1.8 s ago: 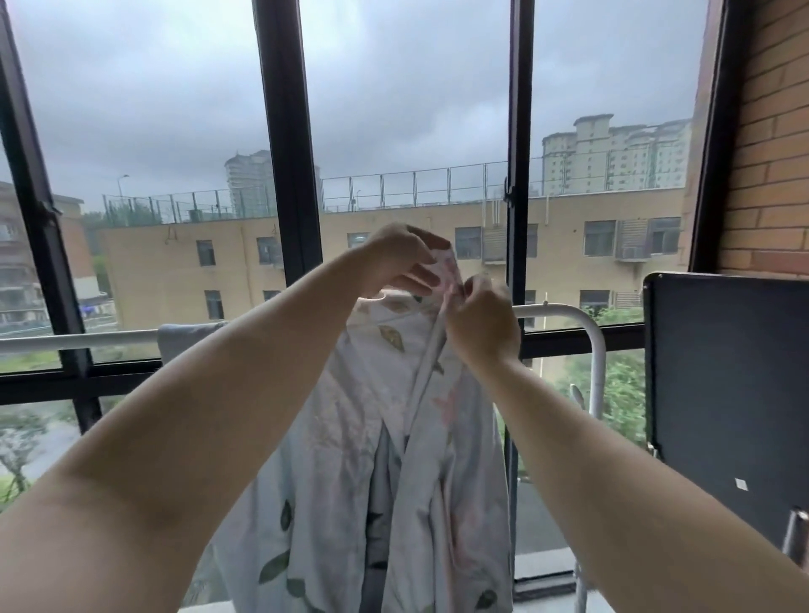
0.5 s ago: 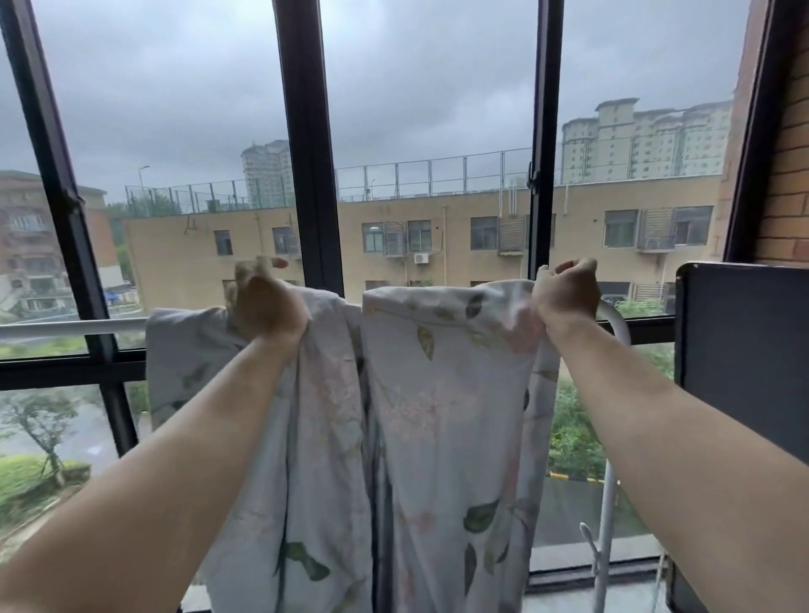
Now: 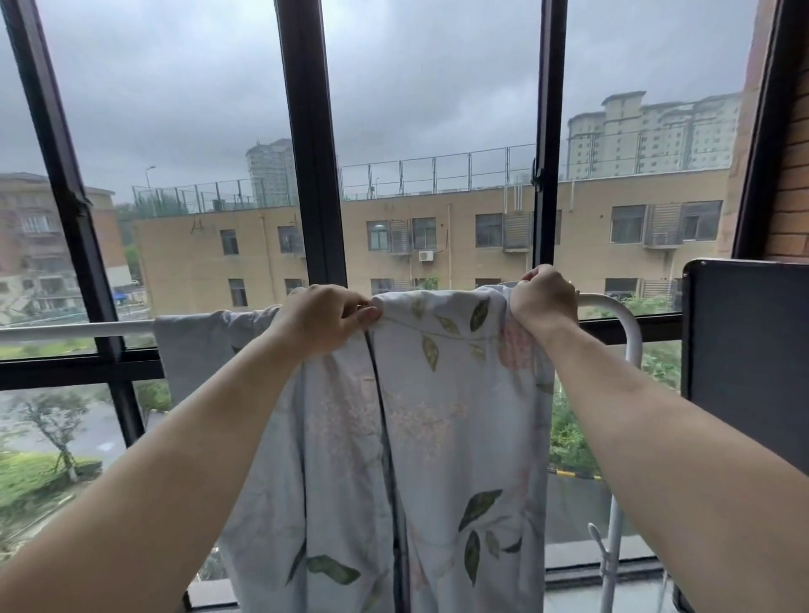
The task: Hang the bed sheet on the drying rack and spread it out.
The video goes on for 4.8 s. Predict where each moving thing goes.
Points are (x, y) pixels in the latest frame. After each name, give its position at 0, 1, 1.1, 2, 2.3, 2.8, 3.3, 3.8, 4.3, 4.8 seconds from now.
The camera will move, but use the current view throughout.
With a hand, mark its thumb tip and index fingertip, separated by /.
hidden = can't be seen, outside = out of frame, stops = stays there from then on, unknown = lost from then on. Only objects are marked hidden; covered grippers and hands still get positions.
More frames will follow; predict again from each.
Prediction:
floral bed sheet: (373, 442) (331, 470) (334, 471) (322, 467) (303, 464) (286, 469) (273, 465) (295, 484) (279, 487) (290, 486)
left hand: (374, 308)/(371, 307) (322, 302)/(326, 302) (336, 312)/(336, 315) (310, 296)/(304, 321) (255, 290)/(239, 313) (281, 300)/(276, 317) (214, 303)/(212, 322) (313, 302)/(295, 321) (232, 291)/(216, 317) (315, 304)/(289, 319)
right hand: (527, 283)/(524, 282) (524, 290)/(533, 292) (526, 290)/(534, 290) (534, 293)/(538, 291) (534, 293)/(536, 291) (536, 291)/(532, 290) (538, 292)/(535, 290) (539, 288)/(541, 287) (533, 292)/(542, 287) (564, 274)/(574, 272)

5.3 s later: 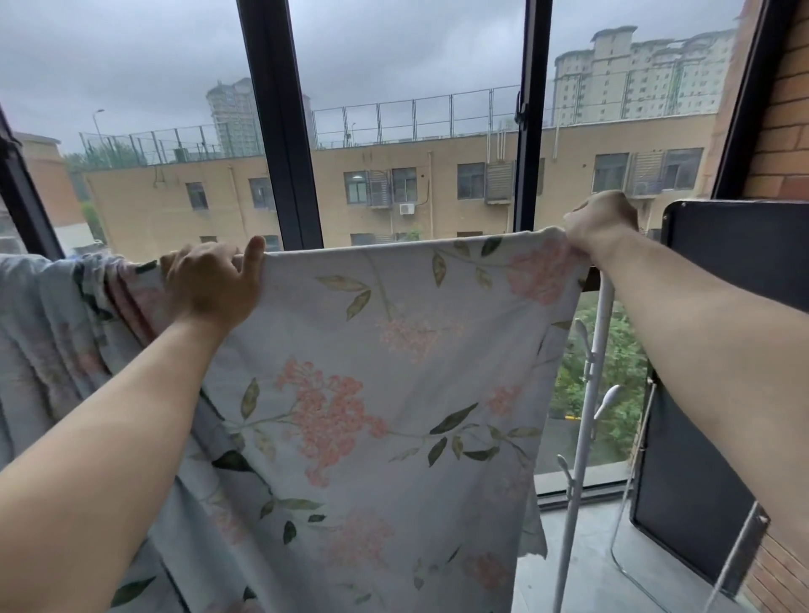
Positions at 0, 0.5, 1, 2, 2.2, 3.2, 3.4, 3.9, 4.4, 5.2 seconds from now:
floral bed sheet: (284, 423) (289, 421) (299, 422) (299, 428) (296, 426) (215, 426) (183, 431) (182, 433) (270, 420) (291, 409)
left hand: (257, 239)/(237, 279) (246, 238)/(230, 279) (250, 235)/(239, 266) (258, 228)/(248, 258) (254, 227)/(237, 248) (23, 293)/(5, 262) outside (5, 259)/outside (10, 258)/(1, 278) (5, 257)/outside
right hand: (575, 218)/(574, 218) (578, 222)/(576, 217) (588, 247)/(610, 255) (589, 224)/(599, 236) (590, 212)/(598, 224) (158, 258)/(163, 257) (114, 259)/(126, 265) (162, 241)/(209, 274) (335, 235)/(355, 263) (354, 232)/(376, 260)

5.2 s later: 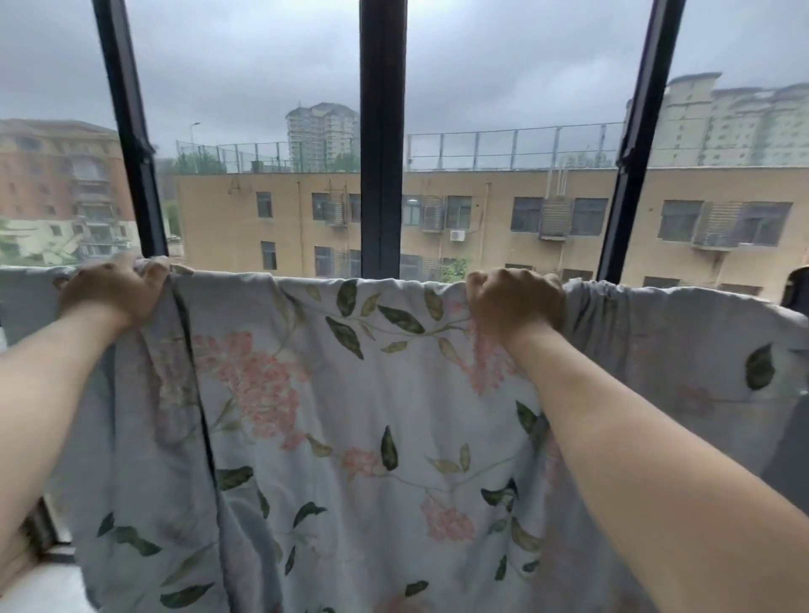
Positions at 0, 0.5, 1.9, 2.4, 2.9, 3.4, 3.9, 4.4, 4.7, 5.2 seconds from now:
floral bed sheet: (392, 442) (387, 441) (326, 433) (288, 430) (212, 427) (131, 421) (72, 394) outside outside outside
left hand: (162, 257)/(139, 274) (174, 259)/(151, 273) (136, 251)/(133, 271) (79, 246)/(86, 263) outside/(25, 260) (33, 266)/(45, 272) outside outside outside outside
right hand: (481, 269)/(494, 298) (396, 265)/(426, 296) (288, 261)/(305, 283) (287, 260)/(307, 289) (286, 259)/(317, 270) (64, 249)/(104, 272) outside/(24, 265) (8, 254)/(5, 254) outside outside

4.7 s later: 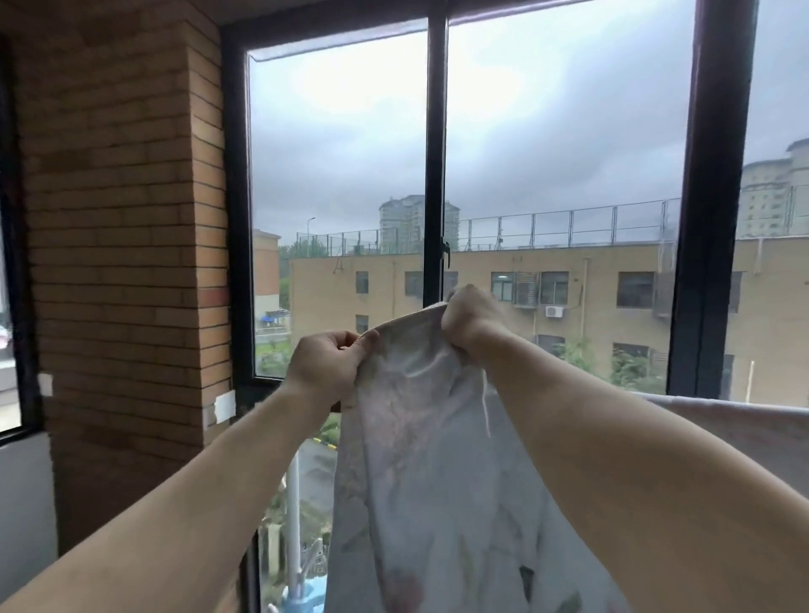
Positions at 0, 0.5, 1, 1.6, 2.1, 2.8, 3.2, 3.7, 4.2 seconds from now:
floral bed sheet: (474, 506) (401, 513) (432, 529) (507, 588) outside outside outside (332, 587) (265, 547)
left hand: (375, 330)/(374, 353) (294, 408)/(301, 412) (298, 373)/(302, 388) (323, 351)/(332, 368) (316, 358)/(309, 388) (308, 365)/(307, 403) (319, 408)/(323, 388) (286, 391)/(301, 416) (295, 368)/(317, 342)
right hand: (466, 310)/(446, 320) (338, 321)/(339, 326) (319, 339)/(343, 362) (375, 346)/(412, 369) (404, 360)/(438, 371) (411, 417)/(439, 370) (396, 423)/(428, 372) (323, 608)/(388, 566) (389, 567)/(449, 544)

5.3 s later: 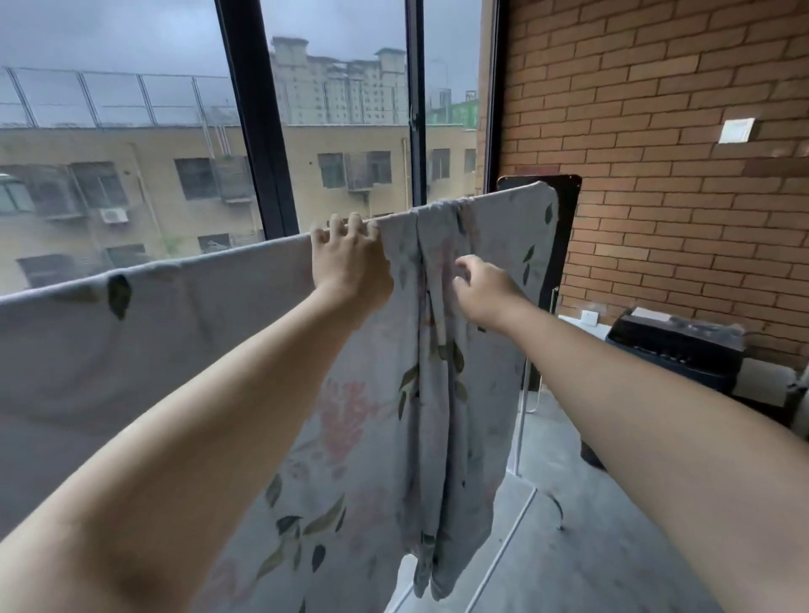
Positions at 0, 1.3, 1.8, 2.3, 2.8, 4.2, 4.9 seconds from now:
floral bed sheet: (367, 404) (325, 398) (299, 410) (292, 417) (308, 413) (296, 392) (392, 352)
left hand: (382, 263)/(366, 228) (368, 200)/(328, 236) (344, 202)/(316, 227) (284, 218)/(253, 255) (358, 209)/(331, 239) (469, 444)/(445, 428) (574, 402)/(573, 399)
right hand: (459, 275)/(459, 259) (434, 195)/(434, 216) (416, 191)/(415, 209) (415, 199)/(419, 220) (401, 205)/(394, 222) (490, 381)/(478, 364) (636, 385)/(622, 383)

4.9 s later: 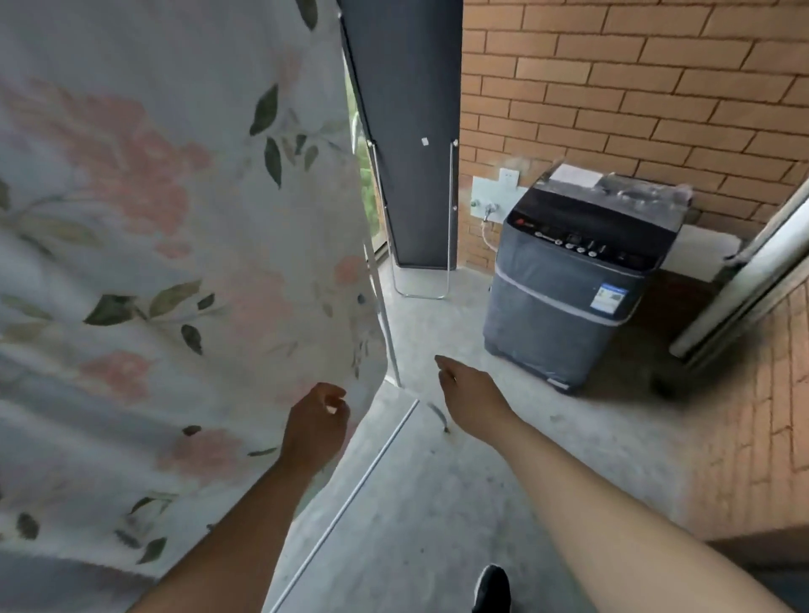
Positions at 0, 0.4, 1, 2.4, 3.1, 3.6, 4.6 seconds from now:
floral bed sheet: (171, 291) (171, 291) (171, 291) (264, 398) (335, 400) (379, 380) (383, 399)
left hand: (342, 407)/(345, 397) (386, 338)/(392, 337) (444, 204)/(450, 208) (337, 226)/(343, 230) (344, 265)/(352, 268) (339, 275)/(341, 278) (371, 316)/(378, 315)
right hand: (445, 370)/(436, 356) (484, 291)/(473, 288) (489, 171)/(483, 177) (274, 228)/(288, 225) (305, 269)/(308, 265) (334, 311)/(349, 314) (355, 329)/(361, 335)

